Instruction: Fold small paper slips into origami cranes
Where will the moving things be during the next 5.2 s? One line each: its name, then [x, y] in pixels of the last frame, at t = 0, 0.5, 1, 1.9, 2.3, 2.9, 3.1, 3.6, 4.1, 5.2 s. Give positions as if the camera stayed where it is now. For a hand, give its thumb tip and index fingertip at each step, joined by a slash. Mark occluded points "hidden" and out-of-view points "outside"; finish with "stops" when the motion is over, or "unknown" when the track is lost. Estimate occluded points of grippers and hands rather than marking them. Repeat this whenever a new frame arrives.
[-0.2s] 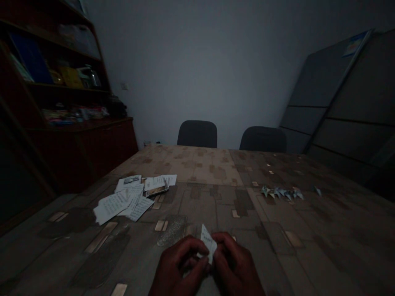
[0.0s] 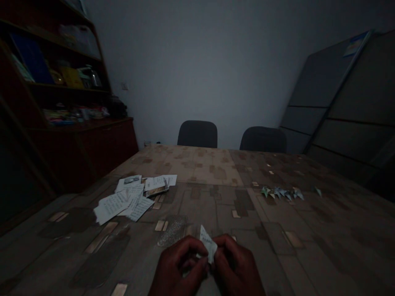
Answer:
white folded paper slip: [209, 244] [209, 246] [211, 246] [206, 248] [205, 251] [205, 253] [205, 254] [204, 257] [210, 257] [210, 265]
left hand: [207, 259]/[208, 261] [208, 255]/[204, 241] [210, 260]/[204, 238] [205, 255]/[207, 247] [204, 255]/[205, 246] [203, 259]/[207, 241] [203, 260]/[208, 243] [203, 263]/[210, 248] [209, 267]/[211, 248] [213, 262]/[210, 255]
right hand: [212, 249]/[206, 255] [209, 248]/[210, 256] [208, 246]/[215, 258] [211, 264]/[211, 267] [208, 260]/[208, 266] [215, 261]/[207, 255] [218, 262]/[208, 261] [217, 261]/[209, 262] [219, 259]/[212, 261] [219, 265]/[207, 259]

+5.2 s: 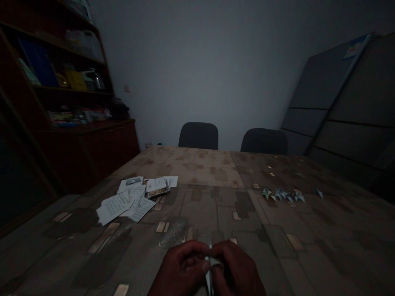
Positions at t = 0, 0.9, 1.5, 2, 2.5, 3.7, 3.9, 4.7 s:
white folded paper slip: [210, 266] [207, 267] [207, 263] [205, 270] [207, 264] [207, 277] [208, 276] [207, 267]
left hand: [214, 263]/[211, 256] [204, 271]/[211, 257] [200, 268]/[209, 253] [199, 275]/[214, 264] [204, 268]/[213, 251] [202, 263]/[209, 268] [203, 262]/[207, 269] [204, 253]/[201, 260]
right hand: [220, 267]/[207, 261] [217, 266]/[205, 260] [211, 266]/[205, 263] [212, 263]/[206, 265] [215, 263]/[208, 271] [212, 262]/[209, 269] [213, 260]/[210, 268] [214, 247]/[212, 260]

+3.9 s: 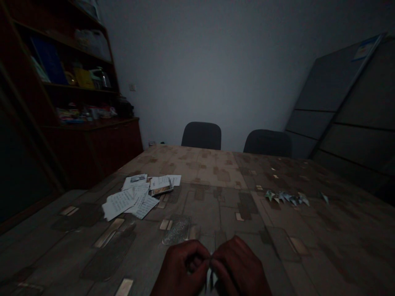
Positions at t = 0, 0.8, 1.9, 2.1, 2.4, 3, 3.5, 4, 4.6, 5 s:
white folded paper slip: [210, 275] [211, 266] [211, 263] [210, 259] [215, 258] [212, 255] [211, 256] [210, 256] [211, 256] [208, 262]
left hand: [206, 261]/[210, 268] [208, 252]/[205, 259] [207, 259]/[215, 255] [205, 253]/[214, 254] [206, 259]/[211, 239] [205, 261]/[214, 239] [206, 256]/[212, 240] [206, 258]/[211, 256] [207, 245]/[208, 235] [208, 244]/[211, 236]
right hand: [217, 260]/[213, 268] [217, 247]/[215, 260] [215, 249]/[213, 255] [216, 252]/[214, 257] [222, 272]/[214, 254] [224, 260]/[213, 260] [222, 261]/[209, 255] [220, 264]/[210, 256] [221, 259]/[215, 261] [219, 263]/[209, 261]

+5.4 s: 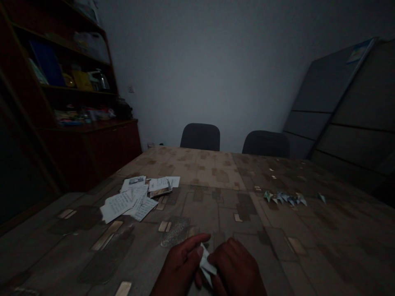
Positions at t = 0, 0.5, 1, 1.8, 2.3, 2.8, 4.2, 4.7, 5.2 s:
white folded paper slip: [206, 263] [209, 261] [208, 259] [208, 258] [206, 259] [208, 260] [206, 264] [209, 275] [210, 266]
left hand: [205, 243]/[210, 238] [205, 263]/[209, 236] [212, 260]/[208, 253] [210, 250]/[206, 254] [210, 245]/[205, 255] [211, 250]/[209, 258] [204, 278]/[209, 262] [199, 293]/[215, 271] [208, 281]/[213, 252]
right hand: [218, 264]/[211, 269] [220, 264]/[212, 265] [220, 266]/[210, 260] [220, 254]/[213, 256] [216, 249]/[211, 256] [212, 254]/[213, 259] [218, 262]/[210, 265] [219, 265]/[220, 281] [220, 267]/[217, 260]

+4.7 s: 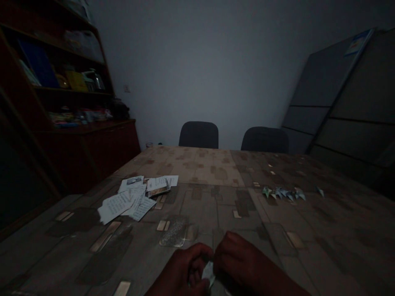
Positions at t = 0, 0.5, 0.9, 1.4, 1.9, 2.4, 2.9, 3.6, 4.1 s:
white folded paper slip: [209, 272] [209, 263] [209, 267] [208, 260] [210, 262] [208, 260] [209, 268] [208, 257] [214, 260]
left hand: [199, 290]/[215, 267] [207, 277]/[212, 249] [211, 280]/[211, 265] [210, 271]/[206, 251] [216, 267]/[209, 259] [216, 254]/[206, 269] [215, 256]/[207, 275] [206, 255]/[202, 272] [204, 263]/[204, 270]
right hand: [217, 262]/[219, 277] [219, 264]/[216, 257] [216, 264]/[216, 269] [217, 258]/[221, 256] [215, 256]/[219, 254] [210, 258]/[214, 250] [212, 250]/[217, 258] [214, 254]/[215, 258] [221, 252]/[218, 259]

